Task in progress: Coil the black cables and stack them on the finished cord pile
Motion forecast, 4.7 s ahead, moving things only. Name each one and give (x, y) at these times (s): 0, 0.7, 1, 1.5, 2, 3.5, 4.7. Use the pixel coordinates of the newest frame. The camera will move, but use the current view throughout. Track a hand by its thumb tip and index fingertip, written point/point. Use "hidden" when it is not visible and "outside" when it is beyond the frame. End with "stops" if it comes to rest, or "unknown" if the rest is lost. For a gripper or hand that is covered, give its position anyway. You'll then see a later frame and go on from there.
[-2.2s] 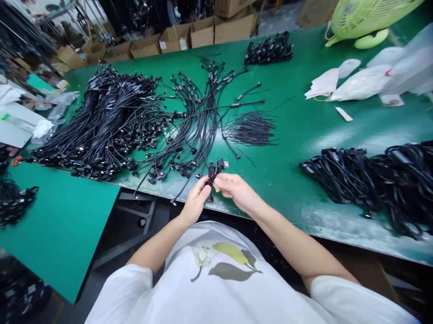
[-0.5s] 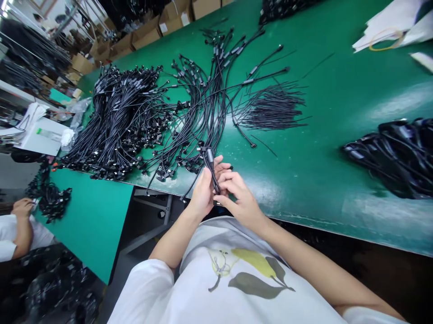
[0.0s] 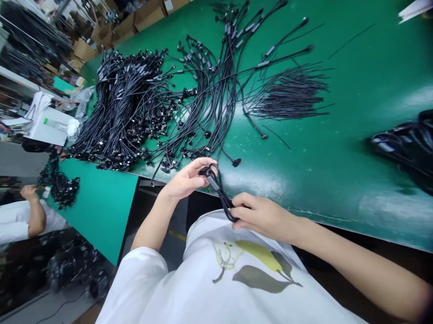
black cable with connectors: (220, 190) (241, 185) (239, 193) (243, 200) (250, 232) (245, 200) (219, 174)
left hand: (206, 177)/(214, 163) (217, 179)/(214, 167) (225, 194)/(220, 159) (217, 201)/(213, 200) (212, 235)/(208, 233) (239, 208)/(238, 210) (214, 161)/(221, 165)
right hand: (235, 221)/(236, 216) (276, 199)/(265, 208) (274, 208)/(265, 213) (277, 195)/(274, 208) (335, 281)/(283, 250) (257, 198)/(261, 196) (228, 187)/(228, 189)

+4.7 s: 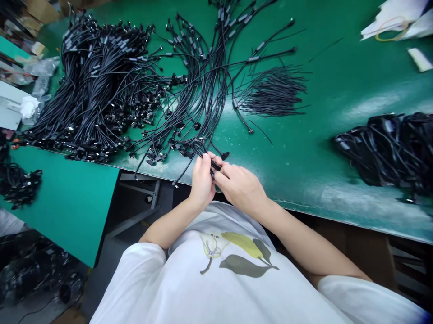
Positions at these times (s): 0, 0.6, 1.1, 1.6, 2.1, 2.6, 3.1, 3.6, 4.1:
black cable with connectors: (212, 166) (236, 155) (243, 165) (247, 164) (249, 175) outside outside hidden hidden
black cable with connectors: (214, 69) (214, 69) (214, 69) (214, 69) (214, 69) (214, 69) (214, 69) (202, 89) (191, 71)
left hand: (205, 152)/(211, 157) (234, 170)/(238, 167) (239, 174)/(240, 179) (252, 188)/(245, 181) (240, 191)/(235, 191) (227, 165)/(229, 143) (210, 159)/(211, 154) (168, 138)/(163, 127) (161, 134)/(162, 128)
right hand: (217, 179)/(217, 181) (220, 150)/(221, 147) (231, 143)/(235, 144) (235, 140)/(239, 142) (233, 184)/(237, 175) (402, 147)/(403, 134) (256, 163)/(250, 153) (212, 94)/(203, 91) (221, 13)/(225, 26)

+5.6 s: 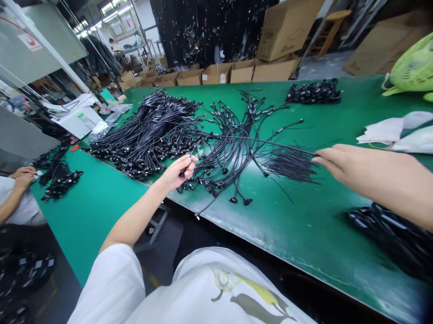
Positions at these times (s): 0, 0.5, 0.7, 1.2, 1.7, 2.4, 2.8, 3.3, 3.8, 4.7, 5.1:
black cable with connectors: (247, 140) (279, 159) (277, 155) (237, 191) (235, 173) (243, 169) (241, 205) (241, 202) (238, 197) (255, 218) (255, 219)
left hand: (191, 159)/(196, 162) (182, 174)/(181, 176) (184, 174)/(183, 176) (227, 192)/(234, 192) (186, 177)/(196, 180) (197, 182)/(201, 187) (241, 210)/(246, 215) (230, 185)/(235, 199) (226, 188)/(231, 203) (260, 229)/(260, 240) (258, 217)/(260, 233)

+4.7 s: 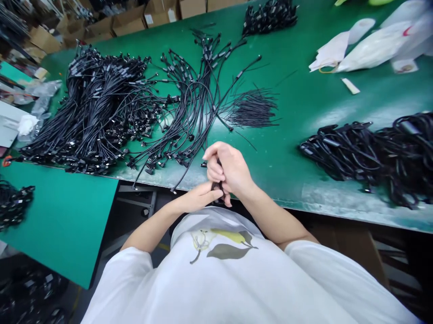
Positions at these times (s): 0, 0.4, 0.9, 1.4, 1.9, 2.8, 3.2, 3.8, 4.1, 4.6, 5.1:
black cable with connectors: (217, 181) (219, 179) (229, 179) (223, 169) (222, 188) (225, 158) (217, 158) (206, 180) (217, 164) (215, 151) (214, 169)
left hand: (223, 189)/(228, 197) (220, 178)/(226, 191) (226, 179)/(229, 188) (220, 175)/(218, 183) (219, 190)/(215, 198) (220, 163)/(221, 161) (212, 166)/(215, 158) (217, 176)/(211, 183) (218, 171)/(220, 165) (213, 166)/(218, 180) (218, 177)/(218, 167)
right hand: (218, 150)/(203, 160) (214, 133)/(210, 152) (223, 134)/(221, 153) (222, 166)/(213, 163) (221, 194)/(225, 193) (232, 167)/(234, 168) (218, 170)/(218, 171) (217, 178)/(223, 178) (218, 167)/(223, 169) (218, 156)/(222, 164) (215, 168)/(219, 175)

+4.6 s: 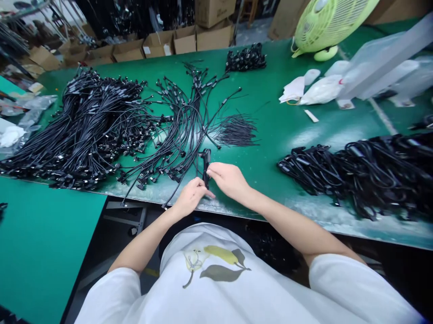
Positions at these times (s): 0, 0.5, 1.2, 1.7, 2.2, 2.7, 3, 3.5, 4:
black cable with connectors: (206, 168) (206, 185) (210, 176) (241, 184) (260, 189) (344, 149) (332, 151) (285, 160) (285, 160)
left hand: (204, 182)/(210, 196) (209, 193)/(210, 184) (214, 187)/(214, 180) (219, 178)/(224, 200) (236, 194)/(234, 212) (205, 177)/(227, 176) (187, 177)/(213, 174) (177, 181)/(197, 177) (169, 203)/(172, 197)
right hand: (209, 172)/(213, 180) (206, 183)/(210, 191) (217, 178)/(219, 171) (220, 179)/(230, 171) (257, 168)/(246, 175) (319, 162)/(325, 147) (319, 163)/(353, 139) (249, 167)/(210, 171) (216, 172)/(204, 176)

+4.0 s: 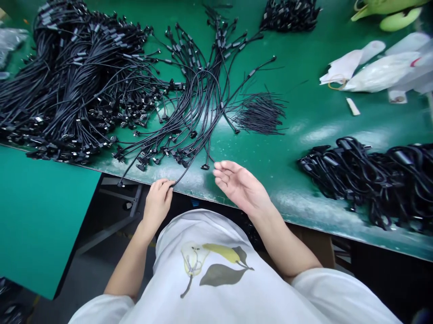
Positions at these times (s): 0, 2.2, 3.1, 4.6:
black cable with connectors: hidden (174, 134) (184, 185) (204, 176)
left hand: (170, 188)/(174, 182) (99, 174)/(119, 174) (152, 170)/(161, 156) (187, 170)/(198, 181)
right hand: (241, 164)/(220, 165) (238, 111)/(250, 105) (214, 185)/(221, 185) (211, 149)/(210, 166)

